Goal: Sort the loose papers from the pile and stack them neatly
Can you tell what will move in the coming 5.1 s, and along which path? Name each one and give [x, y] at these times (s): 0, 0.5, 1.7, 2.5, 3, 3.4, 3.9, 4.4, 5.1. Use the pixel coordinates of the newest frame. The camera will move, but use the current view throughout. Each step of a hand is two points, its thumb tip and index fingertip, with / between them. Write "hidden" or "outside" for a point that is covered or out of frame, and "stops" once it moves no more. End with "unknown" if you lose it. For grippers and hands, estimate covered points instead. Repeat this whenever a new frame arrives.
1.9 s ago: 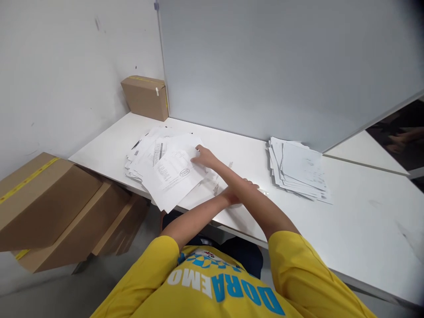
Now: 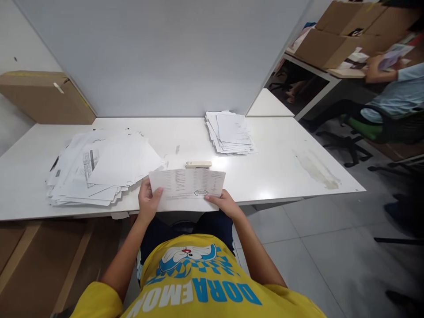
printed paper set with oval stamp: [187, 188] [240, 177] [236, 173] [242, 134] [237, 139] stops
paper set printed with tables: [125, 161] [125, 161] [125, 161] [125, 161] [125, 161] [125, 161] [131, 176] [121, 176] [115, 172]
cream stapler: [198, 164] [207, 162] [209, 160] [203, 166] [203, 170] [200, 174] stops
left hand: [161, 186]/[156, 179] [204, 164]/[209, 157] [205, 162]/[211, 159] [203, 165]/[208, 161] [199, 166]/[204, 165] [180, 168]/[186, 165] [124, 204]/[121, 190] [79, 194]/[80, 210] [86, 188]/[82, 183]
right hand: [204, 197]/[201, 192] [254, 186]/[254, 182] [251, 183]/[249, 177] [251, 148]/[253, 144] [234, 157]/[237, 152] [239, 164]/[240, 156] [239, 163]/[241, 155] [243, 165]/[241, 160] [142, 189]/[131, 188]

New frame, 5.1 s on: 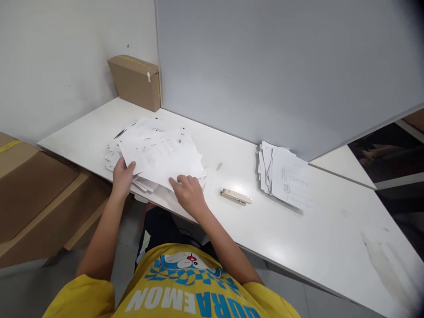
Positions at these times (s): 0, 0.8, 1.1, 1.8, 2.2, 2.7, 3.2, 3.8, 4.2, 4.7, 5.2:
paper set printed with tables: [162, 159] [178, 168] [179, 174] [174, 174] [169, 180] [170, 177] [173, 176] [175, 175] [173, 176] [175, 174] [175, 183]
left hand: [135, 162]/[134, 156] [151, 171]/[145, 160] [156, 168]/[148, 156] [148, 164]/[144, 169] [139, 161]/[137, 161] [155, 154]/[158, 150] [142, 156]/[149, 152] [160, 150]/[159, 148] [167, 136]/[165, 135] [136, 151]/[140, 146] [138, 176]/[142, 167]
right hand: [179, 186]/[170, 180] [201, 179]/[208, 169] unknown

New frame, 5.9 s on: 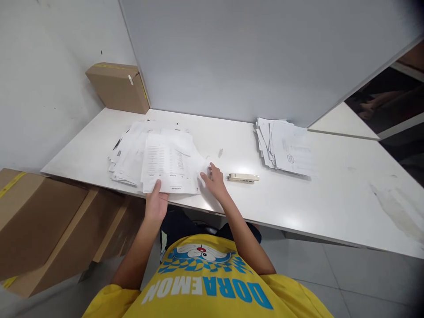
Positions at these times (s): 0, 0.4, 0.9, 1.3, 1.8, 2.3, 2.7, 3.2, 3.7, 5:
paper set printed with tables: [171, 164] [188, 173] [235, 176] [265, 178] [262, 185] [273, 199] [283, 207] [318, 197] [306, 196] [350, 159]
left hand: [160, 179]/[152, 169] [172, 189]/[173, 177] [204, 177]/[205, 171] [226, 178]/[218, 162] [217, 181]/[218, 167] [222, 194]/[219, 179] [234, 195]/[230, 192] [251, 177]/[255, 168] [247, 173]/[252, 166] [247, 174]/[252, 169]
right hand: [201, 173]/[208, 162] [216, 195]/[204, 178] [260, 197]/[255, 187] [269, 192]/[264, 180] [272, 192]/[267, 183] [279, 198]/[279, 188] [283, 220]/[276, 217] [321, 209]/[317, 203] [314, 208]/[309, 202] [342, 176]/[344, 171]

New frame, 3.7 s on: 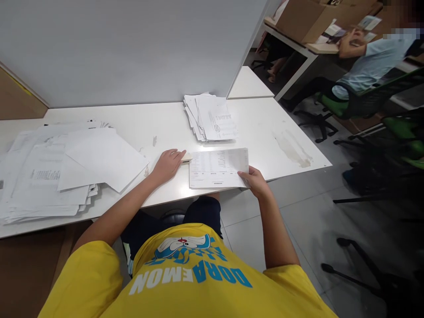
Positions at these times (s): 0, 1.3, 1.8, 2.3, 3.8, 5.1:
paper set printed with tables: [219, 168] [238, 126] [220, 122] [213, 127] stops
paper set with blank top sheet: [101, 160] [101, 160] [101, 160] [101, 160] [123, 186] [122, 198]
cream stapler: [183, 159] [184, 159] [189, 166] [182, 167] stops
left hand: [181, 160]/[186, 152] [181, 161]/[186, 154] [181, 165]/[188, 158] [156, 167]/[164, 150] [93, 208]/[93, 206] [83, 216]/[93, 203]
right hand: [237, 171]/[235, 167] [248, 139]/[250, 134] [219, 141]/[234, 141] unknown

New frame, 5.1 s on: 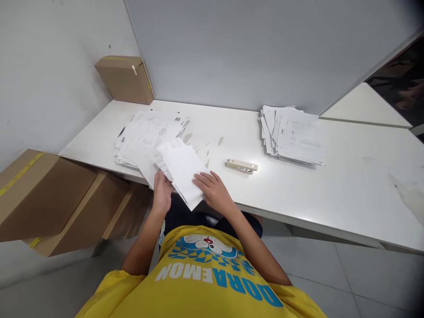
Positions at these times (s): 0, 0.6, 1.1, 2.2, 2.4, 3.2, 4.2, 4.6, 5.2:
paper set with blank top sheet: [184, 171] [193, 180] [213, 173] [281, 187] [283, 189] [288, 193] [285, 196] [286, 198] [289, 197]
cream stapler: [241, 166] [241, 166] hidden [246, 163] stops
left hand: [163, 170]/[167, 165] [176, 177]/[172, 171] [194, 188]/[188, 171] [241, 172]/[246, 156] stops
right hand: [206, 191]/[191, 183] [224, 199]/[224, 183] [237, 186]/[243, 172] [311, 196]/[309, 187] [314, 198]/[311, 188] [319, 201]/[317, 193] [315, 201]/[313, 194] [317, 201]/[314, 195] [319, 203]/[317, 195]

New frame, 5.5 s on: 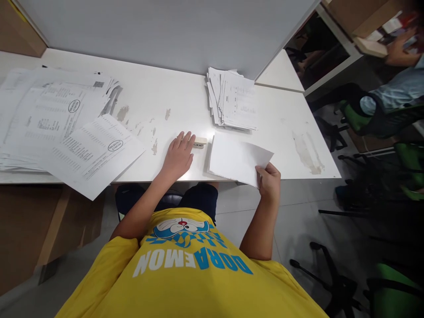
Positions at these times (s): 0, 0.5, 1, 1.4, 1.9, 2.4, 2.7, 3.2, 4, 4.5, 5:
paper set with blank top sheet: [239, 160] [230, 156] [228, 158] [225, 158] [229, 156] [263, 81] [246, 100] [244, 99] [234, 101] stops
printed sheet with oval stamp: [94, 155] [94, 155] [94, 155] [94, 155] [94, 155] [94, 155] [94, 155] [94, 155] [103, 152] [119, 137] [136, 125]
cream stapler: [197, 142] [196, 138] [194, 137] [195, 137] [194, 136] [194, 134] [193, 133] [189, 139] stops
left hand: [192, 153]/[195, 136] [190, 141]/[196, 136] [188, 140]/[194, 134] [189, 139]/[195, 134] [188, 139]/[195, 133] [189, 136]/[194, 130] [189, 136]/[192, 129] [169, 146]/[171, 134] [113, 183]/[112, 161] [105, 160]/[99, 142] [103, 153]/[80, 135]
right hand: [255, 167]/[255, 161] [248, 162]/[247, 156] [248, 163]/[246, 156] [245, 162]/[242, 155] [253, 159]/[251, 150] [252, 108]/[261, 105] [247, 110]/[262, 113] [243, 110]/[248, 109] [228, 117]/[234, 109] [143, 138]/[139, 135] [152, 127]/[152, 123]

